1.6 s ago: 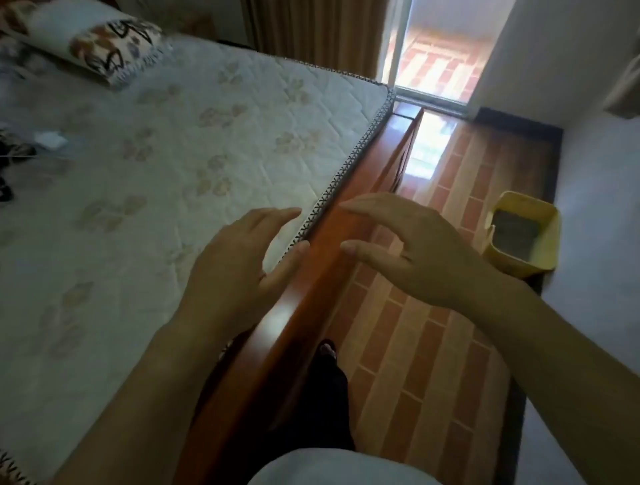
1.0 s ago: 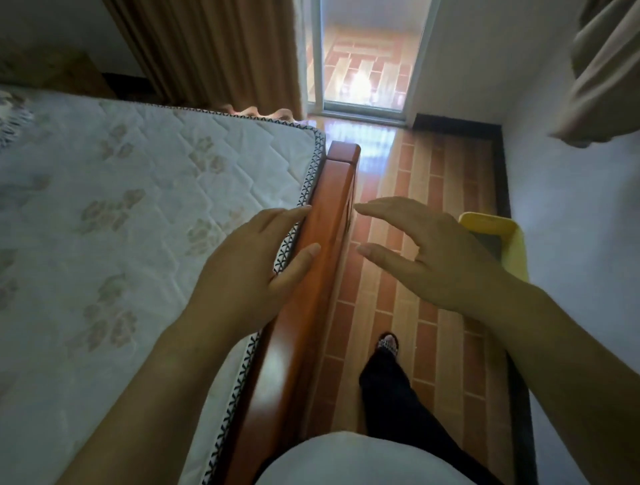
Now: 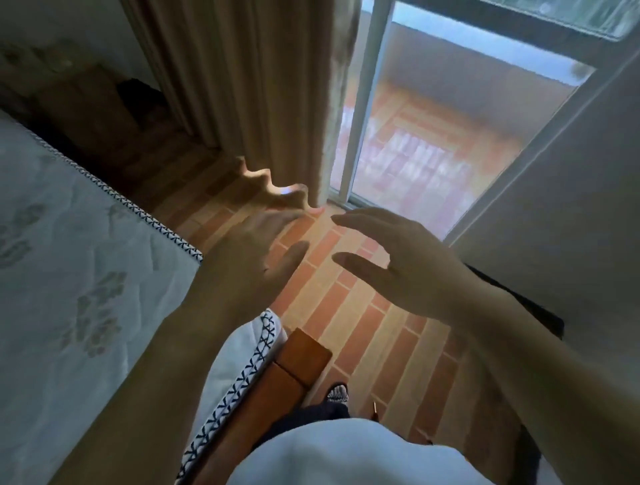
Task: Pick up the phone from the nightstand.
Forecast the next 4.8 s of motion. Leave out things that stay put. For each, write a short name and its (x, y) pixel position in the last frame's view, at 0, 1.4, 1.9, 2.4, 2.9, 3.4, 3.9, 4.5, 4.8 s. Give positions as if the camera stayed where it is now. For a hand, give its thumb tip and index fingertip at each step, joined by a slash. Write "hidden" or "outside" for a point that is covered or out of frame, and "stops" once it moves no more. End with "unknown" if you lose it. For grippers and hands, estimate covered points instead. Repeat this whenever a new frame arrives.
pink smartphone: (60, 66) (60, 66) (60, 66) (60, 66) (60, 66) (60, 66) (65, 64) (53, 48) (28, 2)
left hand: (309, 238)/(306, 207) outside outside outside outside (44, 57)/(34, 57) (57, 73)/(47, 73) (39, 48)/(28, 50) outside
right hand: (345, 260)/(333, 223) outside outside outside outside (54, 54)/(41, 53) (65, 72)/(49, 69) (48, 49)/(37, 47) (23, 5)/outside

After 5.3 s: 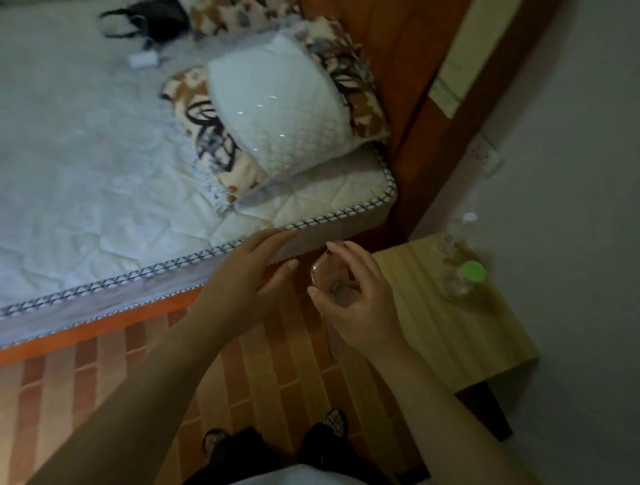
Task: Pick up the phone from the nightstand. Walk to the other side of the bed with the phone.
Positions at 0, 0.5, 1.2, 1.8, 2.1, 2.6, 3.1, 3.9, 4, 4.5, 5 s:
pink smartphone: (336, 294) outside outside outside hidden outside outside outside outside outside outside
left hand: (295, 262)/(299, 228) outside outside outside unknown
right hand: (311, 287)/(325, 242) outside outside outside unknown

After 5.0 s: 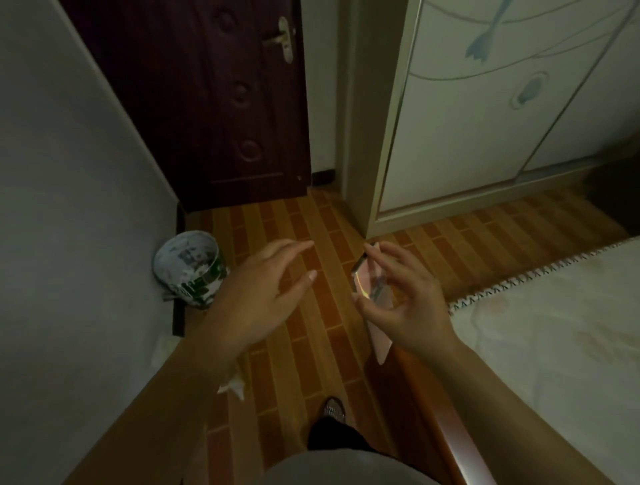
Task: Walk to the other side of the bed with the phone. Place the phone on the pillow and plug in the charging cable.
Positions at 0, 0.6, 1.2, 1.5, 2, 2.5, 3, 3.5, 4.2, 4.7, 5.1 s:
pink smartphone: (375, 302) (381, 94) (529, 73) (605, 60) outside outside outside outside outside outside outside
left hand: (316, 269)/(316, 237) (356, 86)/(361, 76) (518, 62)/(531, 58) (592, 48)/(603, 46) outside outside outside outside outside outside outside
right hand: (356, 295)/(366, 242) (374, 100)/(385, 78) (524, 75)/(553, 56) (598, 62)/(631, 41) outside outside outside outside outside outside outside

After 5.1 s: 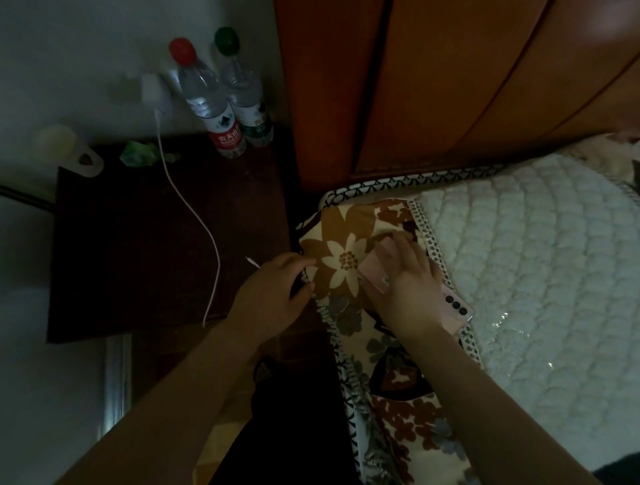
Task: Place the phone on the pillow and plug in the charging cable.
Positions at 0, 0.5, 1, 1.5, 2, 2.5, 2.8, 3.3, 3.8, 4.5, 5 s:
pink smartphone: (412, 288) (414, 291) (414, 291) (414, 291) (401, 280) (407, 275) (470, 247) outside (507, 334) outside outside
white charging cable: (218, 260) (218, 260) (211, 252) (179, 241) (209, 250) (237, 243) (246, 230) outside (102, 394) hidden outside
left hand: (314, 280)/(317, 256) (237, 281)/(238, 259) (219, 280)/(221, 258) (269, 235)/(277, 230) (329, 224)/(338, 226) (374, 231)/(382, 220) (404, 207)/(417, 185) (562, 204)/(626, 131) (402, 365)/(417, 309) outside outside
right hand: (364, 276)/(377, 243) (263, 271)/(270, 252) (257, 268)/(266, 268) (272, 250)/(277, 250) (381, 290)/(407, 255) (387, 285)/(408, 241) (440, 268)/(489, 201) (611, 302)/outside (477, 399)/(561, 263) outside outside

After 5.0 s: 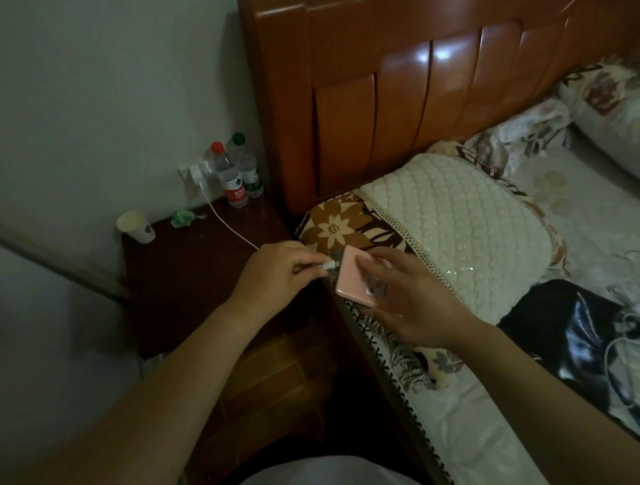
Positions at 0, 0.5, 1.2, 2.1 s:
pink smartphone: (372, 283) (380, 271) (395, 261) (411, 204)
white charging cable: (252, 245) (258, 240) (273, 228) (303, 199)
left hand: (326, 270)/(332, 255) (333, 263)/(339, 251) (351, 247)/(360, 238) (378, 196)/(379, 191)
right hand: (368, 312)/(362, 253) (378, 300)/(372, 243) (393, 284)/(383, 234) (411, 218)/(395, 184)

